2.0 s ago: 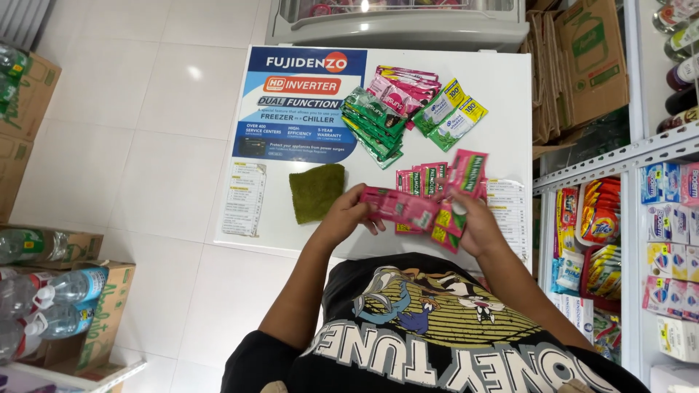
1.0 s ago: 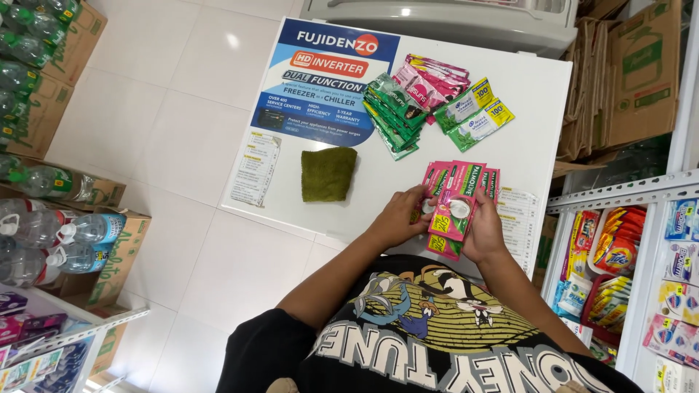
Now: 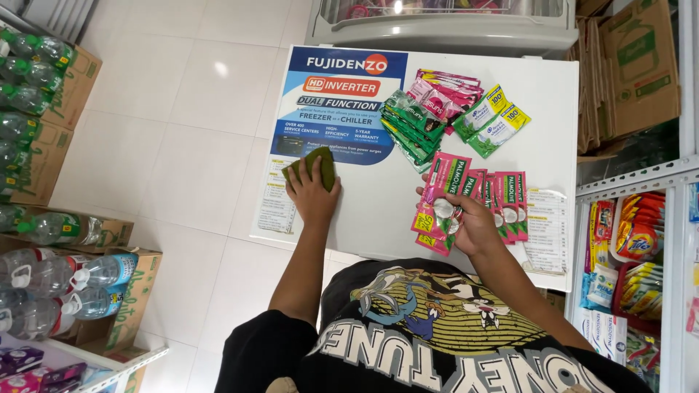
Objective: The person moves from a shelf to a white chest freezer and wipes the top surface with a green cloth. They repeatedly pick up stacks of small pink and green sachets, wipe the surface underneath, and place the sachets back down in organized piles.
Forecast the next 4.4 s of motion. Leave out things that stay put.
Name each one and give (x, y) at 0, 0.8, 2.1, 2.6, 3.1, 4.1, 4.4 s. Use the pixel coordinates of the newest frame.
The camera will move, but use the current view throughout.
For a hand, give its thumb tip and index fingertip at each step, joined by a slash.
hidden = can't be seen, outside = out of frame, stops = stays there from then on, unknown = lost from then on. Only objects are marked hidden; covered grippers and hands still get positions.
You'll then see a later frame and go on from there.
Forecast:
green cloth: (311, 170) (385, 175) (381, 156) (409, 159) (447, 230) (415, 157) (352, 168)
pink Palmolive sachet: (440, 193) (434, 200) (431, 206) (426, 206) (423, 186) (431, 222) (437, 215)
pink Palmolive sachet: (438, 231) (430, 234) hidden hidden hidden (456, 203) (465, 204)
left hand: (338, 179)/(318, 157) (388, 189)/(381, 166) (383, 144)/(388, 141) (434, 188)/(416, 146) (455, 239)/(465, 212) (430, 178)/(419, 142) (374, 186)/(374, 161)
right hand: (448, 196)/(433, 179) (450, 187)/(428, 183) (452, 193)/(436, 196) (446, 200)/(437, 192) (465, 185)/(443, 194) (440, 213)/(432, 203) (450, 208)/(442, 207)

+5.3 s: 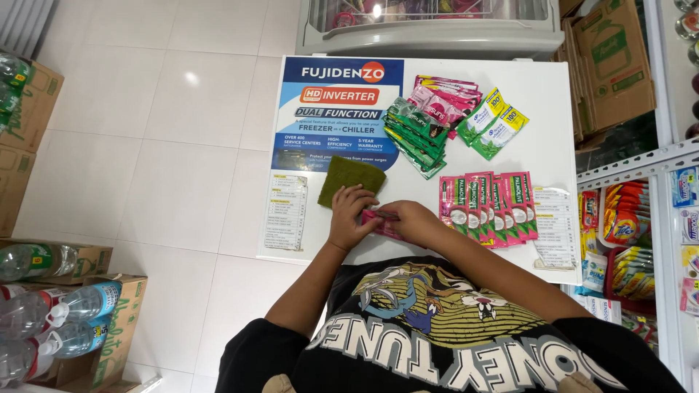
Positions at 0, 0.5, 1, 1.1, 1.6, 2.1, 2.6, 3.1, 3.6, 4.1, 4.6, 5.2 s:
green cloth: (351, 182) (351, 182) (351, 182) (351, 182) (351, 182) (351, 182) (314, 166) (312, 154) (329, 156) (332, 152) (352, 172) (442, 227)
pink Palmolive sachet: (379, 222) (380, 202) (397, 190) (403, 192) (452, 204) (458, 197) stops
pink Palmolive sachet: (437, 200) (424, 201) (487, 211) (491, 209) (505, 212) (475, 210) (408, 226) (402, 223) (401, 225) (402, 230) (414, 247) (476, 297)
left hand: (384, 221)/(378, 204) (363, 190)/(356, 191) (392, 209)/(381, 214) (403, 211)/(393, 216) (458, 223)/(442, 197) (408, 216)/(405, 202) (337, 198)/(320, 172) (342, 187)/(330, 153) (357, 211)/(349, 158) (357, 182)/(349, 152) (359, 189)/(356, 162) (401, 218)/(408, 203)
right hand: (387, 227)/(379, 215) (413, 206)/(409, 194) (465, 201)/(466, 199) (471, 200)/(471, 196) (492, 196)/(490, 189) (489, 187)/(468, 183) (423, 200)/(397, 201) (416, 196)/(394, 193) (416, 199)/(393, 194) (418, 204)/(396, 196) (427, 226)/(411, 213) (513, 283)/(486, 265)

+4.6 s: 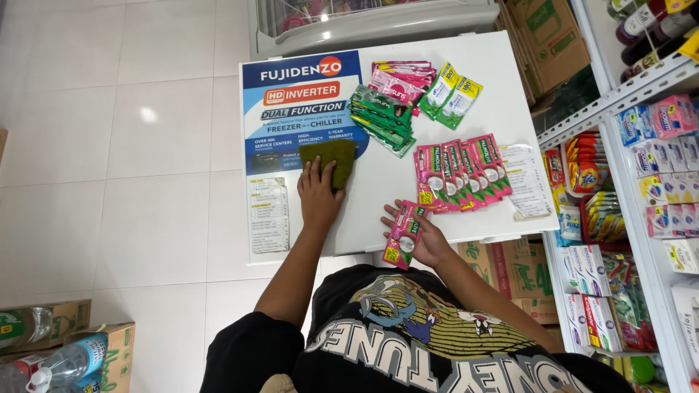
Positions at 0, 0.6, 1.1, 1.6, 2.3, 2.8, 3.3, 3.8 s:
green cloth: (328, 164) (395, 188) (410, 194) (392, 174) (389, 167) (393, 172) (376, 189) (339, 217)
pink Palmolive sachet: (404, 234) (472, 270) (469, 277) (464, 278) (470, 256) (417, 220) (417, 205) (399, 202)
left hand: (341, 189)/(333, 163) (386, 208)/(389, 192) (393, 204)/(391, 194) (382, 183)/(374, 173) (386, 177)/(373, 169) (391, 182)/(377, 173) (374, 221)/(373, 192) (334, 249)/(333, 229)
right hand: (412, 211)/(395, 202) (503, 249)/(475, 238) (499, 258)/(469, 245) (495, 259)/(463, 246) (500, 232)/(463, 228) (436, 192)/(407, 196) (433, 175)/(405, 184) (404, 173)/(380, 181)

